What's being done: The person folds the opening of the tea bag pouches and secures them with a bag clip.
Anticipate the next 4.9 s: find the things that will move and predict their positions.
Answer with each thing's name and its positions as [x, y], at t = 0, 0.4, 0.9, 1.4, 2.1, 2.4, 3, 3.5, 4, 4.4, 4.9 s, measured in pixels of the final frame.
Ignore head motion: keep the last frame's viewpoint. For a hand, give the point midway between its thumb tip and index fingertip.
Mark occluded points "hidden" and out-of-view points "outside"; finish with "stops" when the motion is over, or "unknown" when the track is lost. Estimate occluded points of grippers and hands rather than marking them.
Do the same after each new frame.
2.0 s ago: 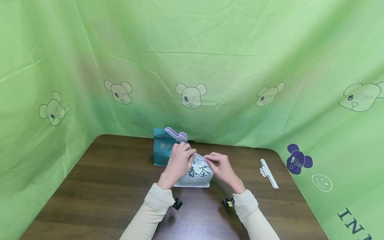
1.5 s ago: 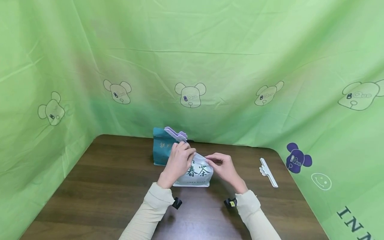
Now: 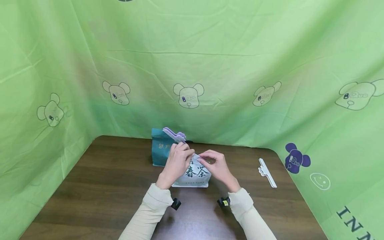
right hand: [209, 159] [206, 156] [207, 156] [209, 157] [212, 159] [213, 160] [216, 162] [216, 161] [255, 156] [272, 169] [269, 170]

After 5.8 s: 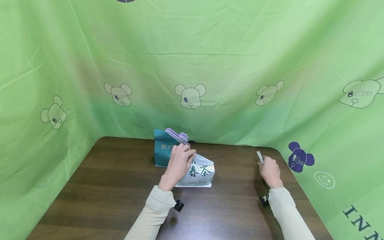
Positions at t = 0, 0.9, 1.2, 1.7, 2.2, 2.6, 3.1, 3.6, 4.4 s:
white bag clip: [264, 165] [217, 153] [213, 155] [216, 162] [214, 162] [214, 161] [209, 160] stops
right hand: [270, 162] [227, 155] [224, 157] [228, 162] [226, 161] [226, 161] [220, 159] stops

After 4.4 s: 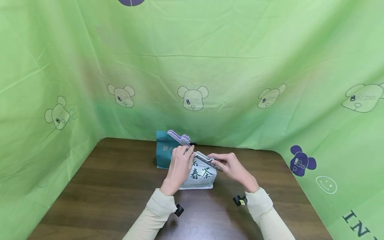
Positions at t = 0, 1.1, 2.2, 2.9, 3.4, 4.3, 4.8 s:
white tea pouch with green characters: [197, 173] [197, 172] [197, 173] [197, 173] [212, 171] [212, 158] [212, 158]
white bag clip: [209, 161] [202, 156] [201, 155] [200, 155] [215, 150] [214, 141] [214, 141]
left hand: [205, 150] [203, 148] [207, 152] [208, 153] [224, 150] [224, 140] [224, 140]
right hand: [220, 160] [213, 154] [209, 155] [209, 157] [226, 153] [225, 143] [226, 142]

